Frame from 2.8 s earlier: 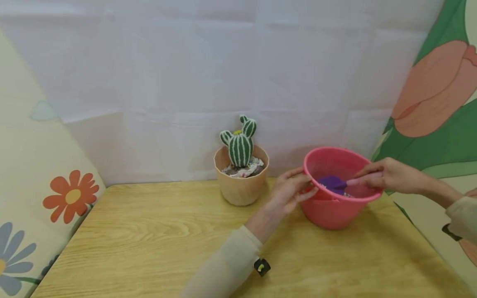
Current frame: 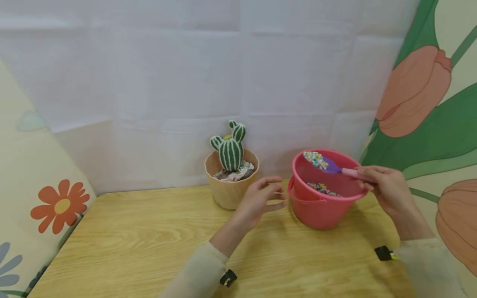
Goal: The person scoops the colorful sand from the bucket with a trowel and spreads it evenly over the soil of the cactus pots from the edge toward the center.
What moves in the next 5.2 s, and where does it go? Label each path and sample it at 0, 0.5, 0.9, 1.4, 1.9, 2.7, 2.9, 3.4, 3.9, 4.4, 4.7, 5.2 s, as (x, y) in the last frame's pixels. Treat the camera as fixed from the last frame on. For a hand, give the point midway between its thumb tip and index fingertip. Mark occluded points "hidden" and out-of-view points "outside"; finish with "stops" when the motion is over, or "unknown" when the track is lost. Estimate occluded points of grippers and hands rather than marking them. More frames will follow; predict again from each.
purple trowel with pink handle: (335, 169) (340, 167) (341, 169) (340, 169) (341, 171) (337, 171) (335, 171) (330, 171) (318, 173) (301, 171) (290, 169) (272, 168)
left hand: (266, 181) (265, 181) (260, 179) (243, 178) (229, 175) (195, 167) (190, 166) (188, 164) (192, 166) stops
right hand: (338, 168) (343, 167) (342, 168) (343, 169) (344, 170) (341, 171) (340, 171) (334, 172) (322, 172) (304, 170) (293, 168) (274, 169)

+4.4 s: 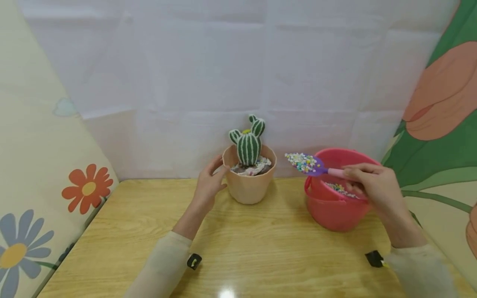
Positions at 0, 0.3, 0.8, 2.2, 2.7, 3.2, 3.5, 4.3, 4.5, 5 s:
purple trowel with pink handle: (321, 170) (310, 167) (291, 165) (256, 169) (252, 168) (251, 167) (251, 166) (253, 161) (254, 159) (261, 157)
right hand: (324, 169) (313, 166) (293, 166) (257, 167) (251, 165) (252, 164) (251, 164) (254, 160) (255, 159) (265, 158)

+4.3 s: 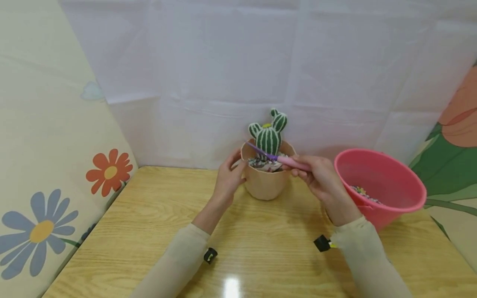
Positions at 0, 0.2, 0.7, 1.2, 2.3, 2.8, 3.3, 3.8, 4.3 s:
purple trowel with pink handle: (273, 157) (274, 155) (282, 154) (311, 157) (372, 171) (381, 175) (384, 176) (389, 180) (389, 179)
left hand: (230, 153) (230, 153) (230, 153) (229, 154) (247, 160) (278, 175) (304, 178) (311, 179) (312, 171)
right hand: (274, 157) (275, 155) (286, 155) (314, 160) (375, 175) (383, 178) (388, 178) (390, 178) (383, 176)

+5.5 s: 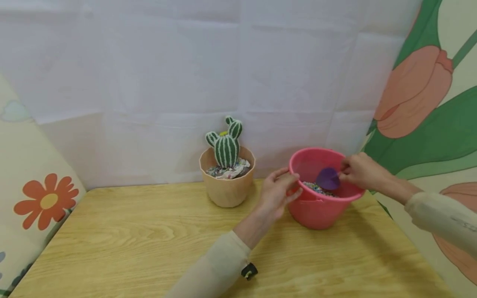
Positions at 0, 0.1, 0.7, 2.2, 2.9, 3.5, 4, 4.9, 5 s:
purple trowel with pink handle: (333, 178) (333, 178) (327, 180) (321, 180) (319, 181) (321, 184) (326, 172) (323, 180) (324, 182)

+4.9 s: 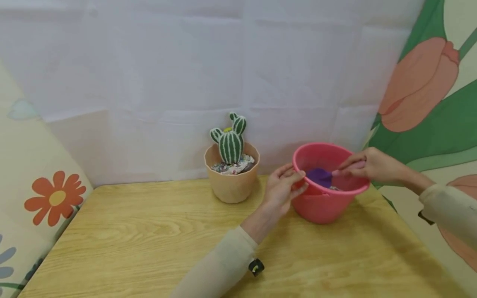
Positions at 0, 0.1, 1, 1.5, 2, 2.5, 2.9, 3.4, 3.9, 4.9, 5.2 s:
purple trowel with pink handle: (327, 175) (329, 177) (343, 181) (339, 175) (344, 165) (348, 163) (350, 164) (354, 164) (352, 164) (343, 159) (336, 157)
left hand: (284, 167) (284, 167) (284, 166) (283, 167) (283, 167) (283, 166) (283, 166) (275, 172) (245, 169) (183, 152) (189, 155)
right hand: (324, 171) (326, 171) (343, 167) (340, 164) (348, 160) (352, 160) (354, 160) (358, 161) (356, 160) (349, 155) (340, 152)

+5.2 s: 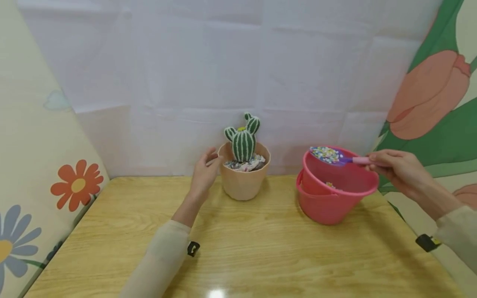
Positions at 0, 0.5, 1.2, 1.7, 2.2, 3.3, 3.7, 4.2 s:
purple trowel with pink handle: (345, 159) (322, 155) (289, 152) (274, 155) (270, 153) (274, 150) (278, 149) (278, 147)
right hand: (349, 155) (325, 150) (290, 147) (273, 146) (269, 144) (272, 140) (276, 138) (277, 136)

